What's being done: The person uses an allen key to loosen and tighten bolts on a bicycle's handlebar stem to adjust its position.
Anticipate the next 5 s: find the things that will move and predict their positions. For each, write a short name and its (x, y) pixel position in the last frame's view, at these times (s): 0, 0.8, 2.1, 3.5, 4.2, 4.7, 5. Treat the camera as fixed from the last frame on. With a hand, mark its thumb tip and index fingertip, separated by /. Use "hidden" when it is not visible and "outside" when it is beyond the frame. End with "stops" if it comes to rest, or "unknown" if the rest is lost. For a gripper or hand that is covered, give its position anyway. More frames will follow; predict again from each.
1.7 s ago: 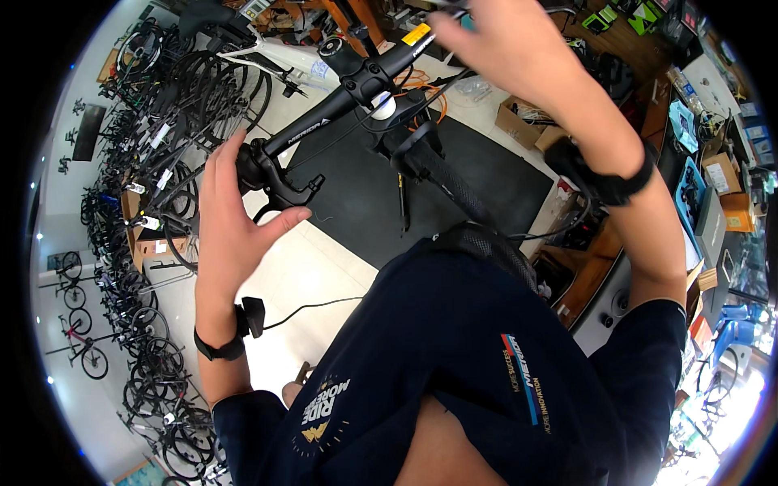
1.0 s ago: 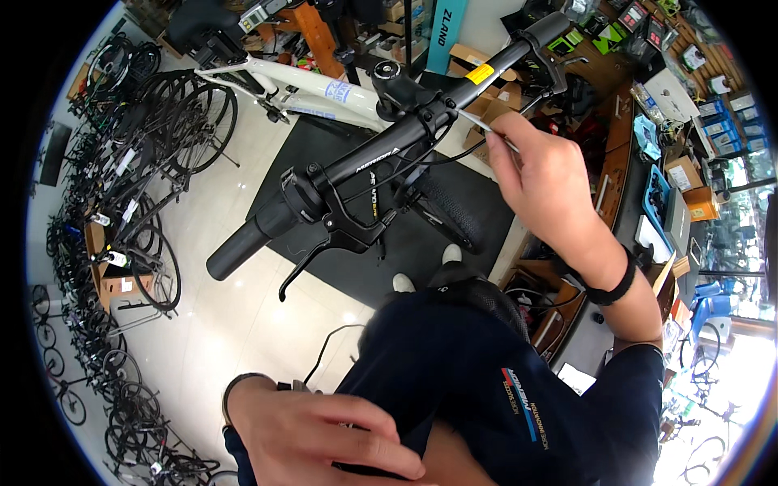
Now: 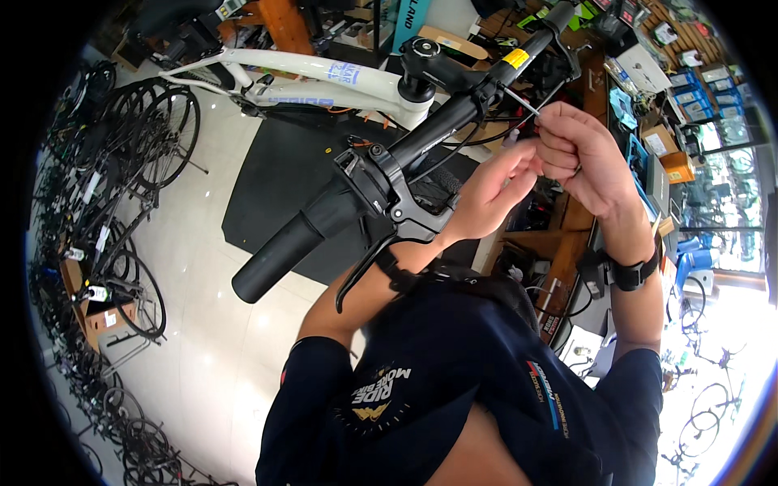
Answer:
silver allen key: (524, 103) (537, 119) (525, 119) (528, 122) stops
left hand: (533, 180)/(545, 159) (522, 95)/(549, 112) (526, 110)/(545, 123) (528, 113)/(543, 125) stops
right hand: (547, 111)/(544, 126) (574, 161)/(575, 143) (565, 134)/(549, 148) (552, 155)/(556, 143) (558, 146)/(548, 174) (569, 136)/(559, 161) (555, 158)/(571, 149)

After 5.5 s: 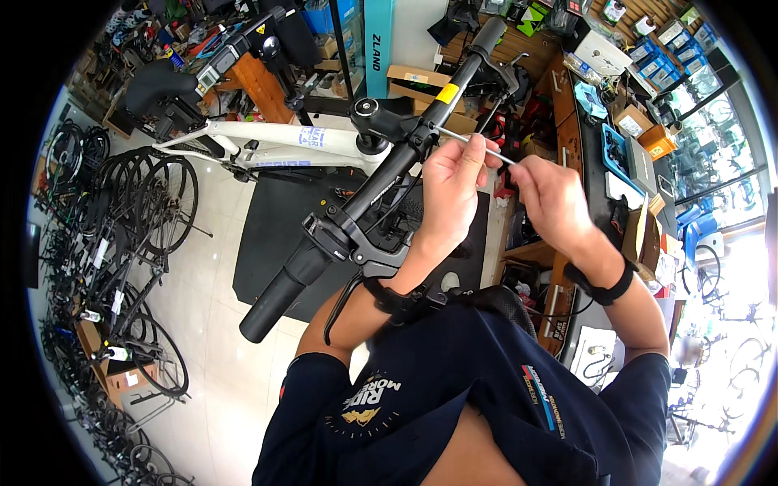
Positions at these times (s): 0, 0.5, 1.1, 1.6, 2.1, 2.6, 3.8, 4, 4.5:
silver allen key: (475, 145) (476, 149) (475, 147) (478, 172) (461, 184) (455, 180) (457, 179) stops
left hand: (478, 137)/(495, 154) (476, 138)/(491, 153) (476, 132)/(490, 151) (483, 164)/(499, 177) (464, 179)/(481, 191) (459, 175)/(479, 186) (467, 171)/(472, 189) stops
right hand: (507, 173)/(523, 181) (519, 156)/(517, 183) (512, 160)/(511, 195) (517, 196)/(522, 186) (503, 214)/(509, 204) (489, 205)/(497, 209) (491, 221)/(496, 189) (487, 215)/(500, 198) (495, 217)/(502, 183)

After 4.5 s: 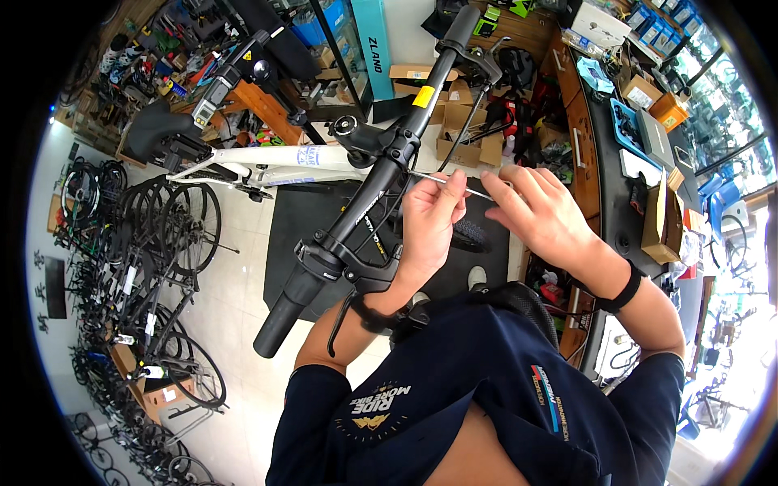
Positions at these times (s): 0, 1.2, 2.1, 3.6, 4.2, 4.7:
left hand: (458, 177)/(466, 190) (452, 176)/(462, 196) (448, 176)/(466, 188) (449, 170)/(466, 195) (447, 173)/(462, 200) (431, 173)/(452, 182)
right hand: (492, 217)/(493, 182) (488, 207)/(494, 191) (481, 180)/(491, 197) (495, 211)/(508, 193) (470, 208)/(483, 222) (486, 209)/(499, 211)

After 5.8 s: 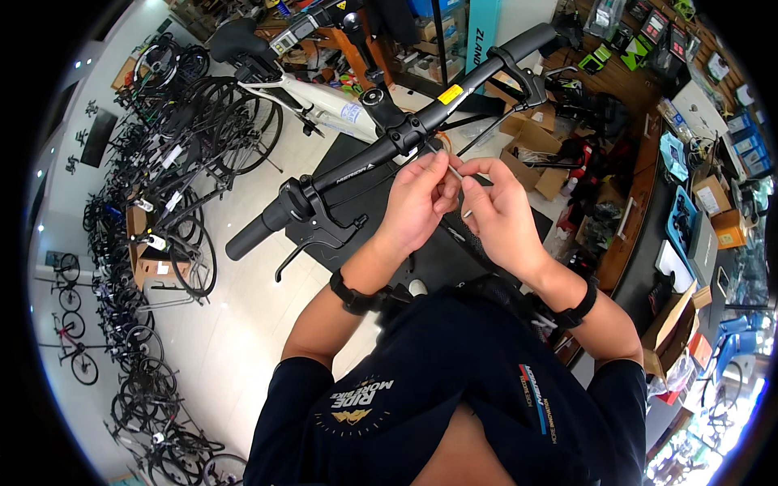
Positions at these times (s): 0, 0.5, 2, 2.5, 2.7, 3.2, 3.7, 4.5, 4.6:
silver allen key: (451, 170) (463, 170) (433, 181) (436, 170) (437, 171) (439, 172) (442, 181) (452, 180) (452, 179)
left hand: (440, 152)/(459, 168) (454, 151)/(469, 169) (426, 172)/(441, 196) (428, 154)/(454, 173) (427, 153)/(454, 173) (432, 159)/(458, 179) (438, 170)/(458, 193) (443, 161)/(460, 189) (444, 161)/(461, 192)
right hand: (461, 186)/(463, 176) (486, 227)/(496, 204) (463, 193)/(461, 188) (462, 208)/(458, 212) (457, 210)/(457, 212) (457, 215)/(468, 211) (455, 224)/(465, 217) (474, 197)/(463, 222) (475, 196)/(473, 212)

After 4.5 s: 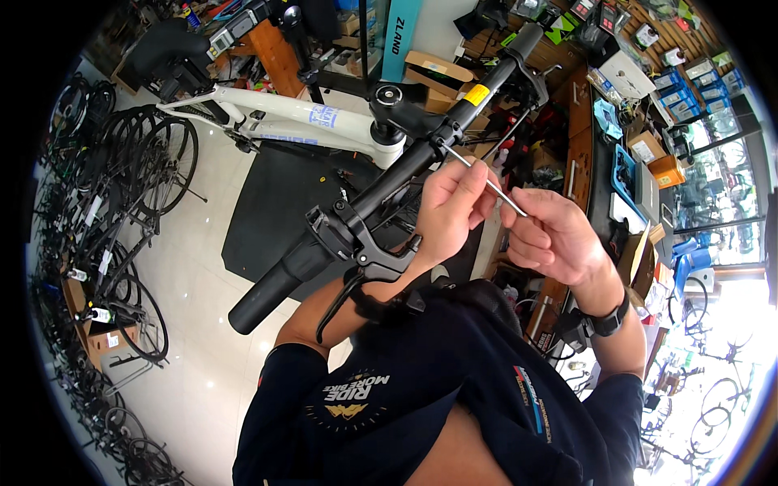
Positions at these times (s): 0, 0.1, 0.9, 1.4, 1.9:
silver allen key: (487, 182) (484, 181) (485, 184) (487, 216) (439, 239)
left hand: (476, 164)/(493, 189) (476, 163)/(492, 193) (480, 161)/(490, 190) (514, 226)/(516, 233) (451, 230)/(458, 225)
right hand: (516, 197)/(504, 222) (515, 195)/(505, 209) (530, 188)/(506, 200) (528, 229)/(529, 216) (461, 159)/(446, 197)

